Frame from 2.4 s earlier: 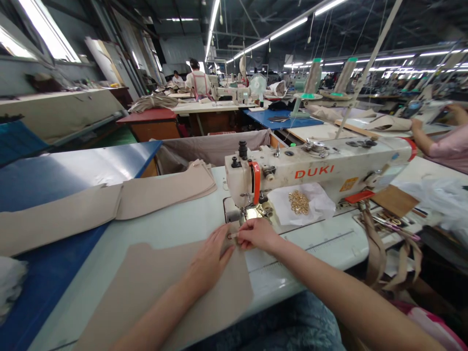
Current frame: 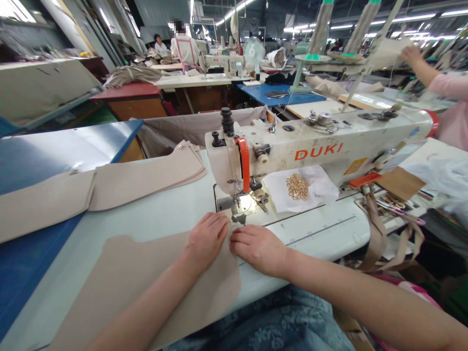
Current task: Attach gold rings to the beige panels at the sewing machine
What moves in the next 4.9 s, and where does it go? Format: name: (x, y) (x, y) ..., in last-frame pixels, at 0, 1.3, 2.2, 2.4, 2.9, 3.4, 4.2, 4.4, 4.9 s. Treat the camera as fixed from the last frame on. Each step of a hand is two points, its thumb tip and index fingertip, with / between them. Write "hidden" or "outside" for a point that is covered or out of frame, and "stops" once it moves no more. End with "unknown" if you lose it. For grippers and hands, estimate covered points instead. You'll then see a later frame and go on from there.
beige fabric panel: (152, 281) (165, 260) (175, 239) (172, 245) (169, 254) (173, 247) (173, 246) (173, 250) (135, 304)
gold ring with beige fabric loop: (230, 228) (237, 212) (238, 205) (239, 204) (237, 208) (237, 208) (236, 207) (237, 207) (226, 231)
left hand: (228, 223)/(231, 227) (235, 213)/(239, 214) (236, 204)/(240, 206) (236, 204)/(239, 207) (235, 211)/(239, 206) (234, 214)/(240, 209) (234, 211)/(239, 205) (235, 209)/(240, 204) (221, 246)/(226, 228)
right hand: (233, 252)/(234, 253) (239, 227)/(240, 225) (240, 216)/(240, 216) (241, 216)/(241, 217) (241, 225)/(241, 224) (239, 224)/(239, 223) (239, 222)/(240, 221) (240, 221)/(240, 221) (230, 254)/(227, 252)

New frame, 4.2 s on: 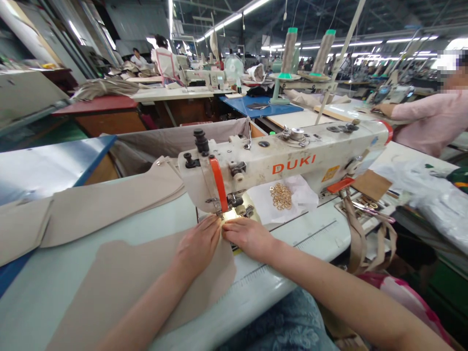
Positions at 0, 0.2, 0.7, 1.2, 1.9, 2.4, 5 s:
beige fabric panel: (146, 283) (146, 287) outside (106, 265) (107, 199) stops
beige fabric panel: (22, 229) (22, 229) (22, 229) (22, 229) (22, 229) hidden (102, 330)
gold ring with beige fabric loop: (222, 225) (222, 225) (211, 253) hidden hidden hidden hidden
left hand: (219, 229)/(225, 223) (220, 228)/(225, 221) (205, 272)/(211, 250) unknown
right hand: (225, 241)/(226, 240) (225, 239)/(226, 239) (215, 280)/(213, 277) (219, 277)/(207, 267) (224, 270)/(213, 268) (224, 270)/(214, 270) (178, 310)/(170, 296)

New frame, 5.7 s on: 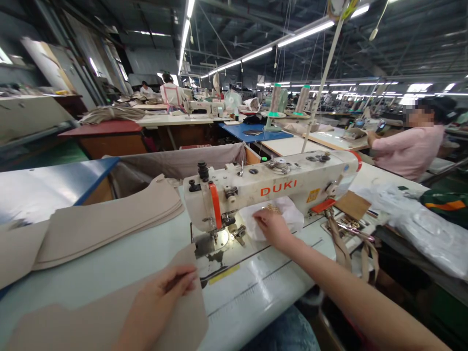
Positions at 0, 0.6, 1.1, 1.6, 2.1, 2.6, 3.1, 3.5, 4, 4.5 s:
gold ring: hidden hidden (250, 238) (223, 275) (205, 293) (210, 291) (206, 295) (205, 293) (199, 306) (193, 318)
small beige fabric strip: (195, 276) (199, 265) (202, 266) (215, 285) (202, 296) (207, 299) (204, 302) (201, 301) (193, 310) (186, 324)
left hand: (192, 273)/(196, 273) (194, 268)/(202, 263) (200, 269)/(204, 267) (210, 294)/(215, 291) (201, 299)/(206, 304) (203, 304)/(210, 309) (200, 304)/(206, 310) (203, 299)/(208, 304) (197, 305)/(197, 300) (200, 315)/(195, 321)
right hand: (253, 224)/(250, 223) (256, 215)/(257, 213) (251, 239)/(249, 235) (219, 276)/(226, 268) (207, 298)/(207, 292) (215, 297)/(208, 295) (213, 296)/(205, 296) (209, 300)/(195, 302) (196, 311)/(204, 304) (187, 321)/(199, 312)

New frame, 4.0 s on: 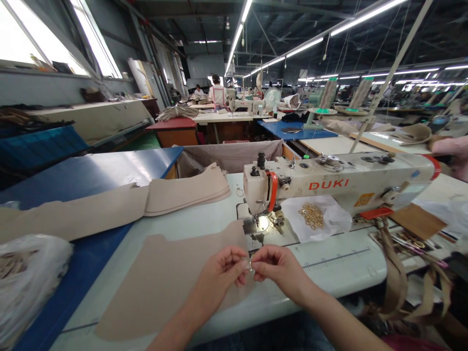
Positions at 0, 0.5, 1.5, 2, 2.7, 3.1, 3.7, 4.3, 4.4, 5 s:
beige fabric panel: (170, 280) (170, 280) (170, 280) (170, 280) (170, 280) (181, 283) (181, 283) (185, 281) (185, 281) (181, 277)
gold ring: (250, 264) (247, 271) (250, 267) (251, 266) (250, 264) (250, 240) (248, 236) (249, 240) (249, 240) (249, 244)
small beige fabric strip: (246, 265) (242, 273) (246, 267) (247, 267) (246, 264) (246, 240) (246, 235) (247, 239) (247, 239) (248, 243)
left hand: (251, 262)/(247, 260) (253, 269)/(247, 274) (250, 273)/(243, 269) (248, 270)/(242, 271) (241, 260)/(240, 252) (243, 251)/(245, 234) (246, 238)/(248, 245) stops
right hand: (250, 266)/(253, 265) (245, 270)/(250, 269) (253, 270)/(254, 277) (252, 271)/(252, 272) (257, 269)/(253, 271) (253, 245)/(252, 245) (251, 241)/(251, 245) (265, 261)/(264, 265) (266, 275)/(261, 271) (251, 265)/(250, 265)

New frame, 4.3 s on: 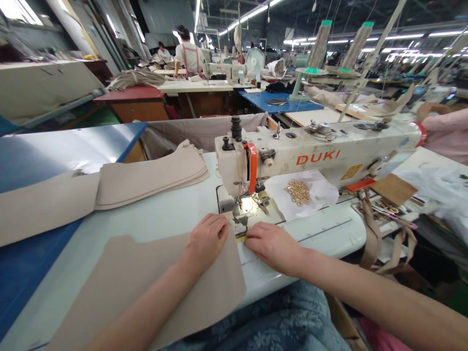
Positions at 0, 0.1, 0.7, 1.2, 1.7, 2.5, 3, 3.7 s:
beige fabric panel: (152, 283) (154, 282) (149, 278) (152, 276) (155, 276) (155, 272) (154, 274) (179, 244)
left hand: (226, 225)/(230, 229) (225, 224)/(230, 229) (226, 224)/(231, 228) (229, 224)/(233, 230) (229, 224)/(233, 229) (229, 224)/(233, 230) (228, 226)/(232, 226) (239, 208)/(243, 210)
right hand: (248, 246)/(248, 250) (250, 260)/(244, 257) (233, 252)/(233, 251) (233, 251)/(232, 251) (233, 251)/(233, 251) (232, 251)/(233, 251) (232, 237)/(231, 235) (243, 220)/(243, 220)

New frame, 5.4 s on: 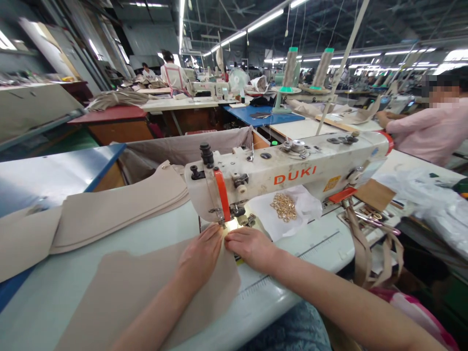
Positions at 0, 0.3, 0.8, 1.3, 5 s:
beige fabric panel: (150, 290) (150, 287) (144, 299) outside (114, 207)
beige fabric panel: (26, 242) (26, 242) (26, 242) (26, 242) outside
left hand: (220, 241)/(228, 233) (220, 239)/(229, 231) (222, 235)/(228, 230) (204, 322)/(201, 277) unknown
right hand: (228, 251)/(229, 252) (228, 249)/(228, 248) (228, 247)/(229, 248) (217, 293)/(211, 292) (198, 302)/(181, 291)

